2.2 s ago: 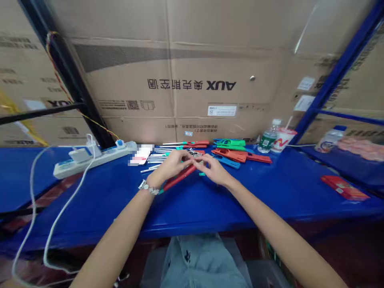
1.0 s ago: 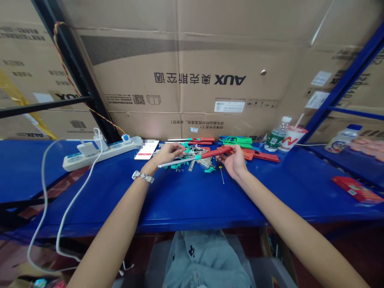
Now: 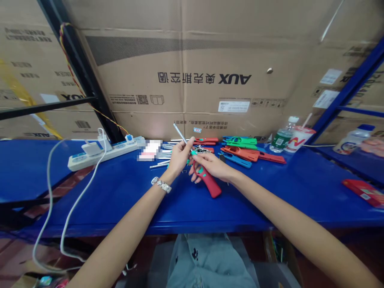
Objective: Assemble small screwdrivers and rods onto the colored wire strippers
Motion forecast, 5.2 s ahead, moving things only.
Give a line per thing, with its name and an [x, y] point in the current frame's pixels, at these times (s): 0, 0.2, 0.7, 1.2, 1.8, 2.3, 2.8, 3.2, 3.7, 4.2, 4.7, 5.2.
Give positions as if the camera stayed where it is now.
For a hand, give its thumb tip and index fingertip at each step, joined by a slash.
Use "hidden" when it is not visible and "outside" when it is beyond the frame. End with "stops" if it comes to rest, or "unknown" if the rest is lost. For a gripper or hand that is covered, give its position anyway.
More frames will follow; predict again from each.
red long-neck lighter: [208, 179] [210, 180] [213, 184] [216, 183] [215, 186] [215, 182] [207, 161] [210, 160] [200, 148] [200, 150] [196, 150] [196, 148]
small green plastic collar: [194, 154] [194, 153] [199, 156] [203, 152] [176, 132] hidden hidden hidden hidden hidden hidden hidden
left hand: [197, 137]/[193, 150] [195, 135]/[193, 150] [201, 140]/[201, 152] [208, 148]/[204, 154] [173, 124]/[177, 130] [185, 146]/[184, 145] [200, 142]/[196, 145] [197, 143]/[198, 145] [186, 136]/[188, 140] [187, 139]/[187, 143] [182, 134]/[184, 139] [182, 134]/[183, 140]
right hand: [189, 156]/[193, 166] [189, 153]/[192, 162] [196, 155]/[197, 163] [201, 147]/[201, 160] [195, 157]/[197, 166] [202, 153]/[196, 159] [197, 156]/[196, 146] [198, 152]/[197, 147] [189, 144]/[189, 145] [194, 135]/[196, 142] [191, 141]/[195, 141] [192, 136]/[196, 143]

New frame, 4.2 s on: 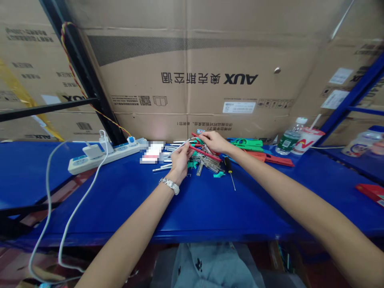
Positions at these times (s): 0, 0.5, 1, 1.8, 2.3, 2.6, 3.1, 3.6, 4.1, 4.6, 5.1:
red long-neck lighter: [204, 153] [201, 153] [200, 151] [201, 151] [200, 151] [199, 151] [200, 153] [203, 146] [233, 148] [242, 140] hidden
left hand: [191, 141]/[191, 146] [186, 136]/[187, 141] [186, 136]/[187, 142] [185, 133]/[187, 139] [184, 133]/[187, 139] [183, 132]/[186, 138] [183, 132]/[186, 138] [195, 137]/[192, 142] [225, 138]/[221, 141] [239, 140]/[238, 137] [226, 142]/[229, 141]
right hand: [198, 137]/[199, 144] [195, 144]/[199, 144] [196, 138]/[199, 145] [200, 144]/[196, 143] [196, 148]/[191, 142] [201, 144]/[193, 143] [198, 145]/[192, 140] [198, 142]/[202, 144] [230, 155]/[222, 142] [245, 143]/[239, 135] [237, 139]/[231, 136]

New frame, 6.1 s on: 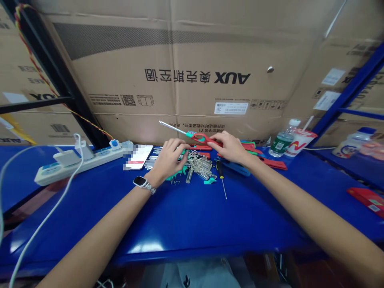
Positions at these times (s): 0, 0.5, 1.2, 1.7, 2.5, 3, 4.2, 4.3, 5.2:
red long-neck lighter: [203, 139] [192, 196] [197, 196] [185, 201] [195, 197] [191, 192] [189, 192] [190, 192] [183, 196]
black and yellow screwdriver: [220, 170] [220, 170] [222, 170] [202, 151] [214, 154] [207, 160] [202, 158] stops
left hand: [189, 152]/[190, 149] [192, 198]/[194, 193] [212, 196]/[207, 195] [202, 170]/[201, 171] [207, 205]/[202, 193] [204, 197]/[199, 191] [203, 197]/[201, 191] [204, 197]/[201, 191] [205, 156]/[210, 151]
right hand: [210, 143]/[208, 142] [197, 199]/[193, 197] [221, 176]/[219, 163] [203, 165]/[208, 149] [203, 164]/[209, 162] [195, 173]/[201, 167] [191, 170]/[203, 167] [192, 173]/[199, 171] [195, 174]/[196, 175]

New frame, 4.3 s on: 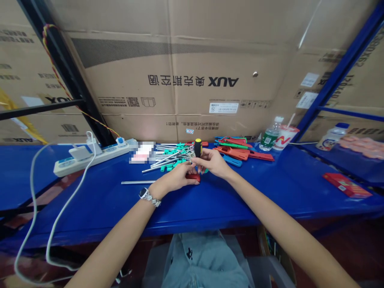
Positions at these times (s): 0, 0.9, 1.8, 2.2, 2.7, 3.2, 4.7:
black and yellow screwdriver: [198, 150] [197, 149] [199, 149] [199, 148] [198, 149] [198, 149] [213, 163]
left hand: [200, 183]/[197, 178] [200, 145]/[203, 142] [202, 145]/[204, 143] [203, 147]/[200, 141] [201, 148]/[201, 142] [199, 146]/[201, 141] [192, 179]/[194, 173]
right hand: [190, 160]/[195, 160] [192, 160]/[193, 163] [191, 160]/[192, 161] [191, 160]/[194, 160] [192, 160]/[195, 162] [191, 162]/[195, 161] [211, 166]/[217, 171]

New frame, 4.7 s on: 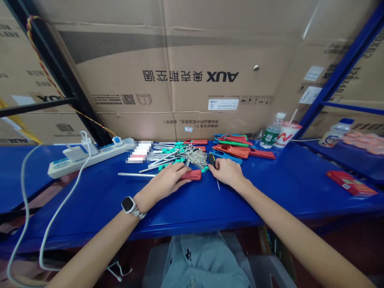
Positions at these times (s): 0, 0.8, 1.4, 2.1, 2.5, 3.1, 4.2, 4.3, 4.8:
red long-neck lighter: [188, 175] [200, 158] [196, 171] [206, 177] [207, 179] [207, 180] [199, 183] stops
left hand: [191, 179]/[193, 173] [186, 150]/[187, 147] [179, 138]/[174, 152] [188, 144]/[184, 155] [190, 145]/[187, 155] [190, 146]/[189, 154] [185, 141]/[187, 149] stops
right hand: [211, 165]/[216, 170] [205, 153]/[201, 159] [191, 156]/[191, 166] [185, 151]/[185, 159] [186, 151]/[187, 159] [185, 151]/[188, 160] [180, 157]/[182, 166] [180, 159]/[183, 167] [179, 153]/[180, 164]

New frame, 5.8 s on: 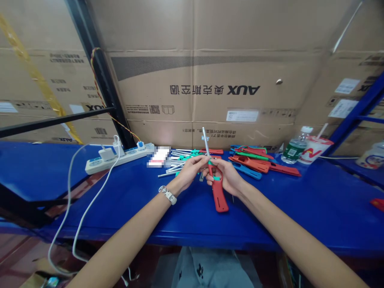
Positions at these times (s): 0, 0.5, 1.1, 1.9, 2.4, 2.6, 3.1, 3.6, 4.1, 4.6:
red long-neck lighter: [218, 190] [217, 180] [221, 192] [221, 193] [217, 193] [210, 194] [212, 192] [209, 194] [202, 188] [204, 190]
left hand: [212, 158]/[213, 163] [203, 148]/[204, 156] [195, 144]/[198, 153] [192, 144]/[197, 154] [198, 147]/[201, 154] [190, 141]/[193, 151] [213, 156]/[217, 167] [210, 152]/[213, 167] [213, 155]/[210, 165] [214, 154]/[214, 163]
right hand: [206, 157]/[203, 163] [197, 171]/[206, 168] [197, 165]/[201, 173] [198, 164]/[200, 174] [200, 163]/[197, 174] [197, 169]/[196, 180] [200, 165]/[199, 172] [199, 166]/[197, 166] [208, 157]/[207, 159] [207, 157]/[202, 155]

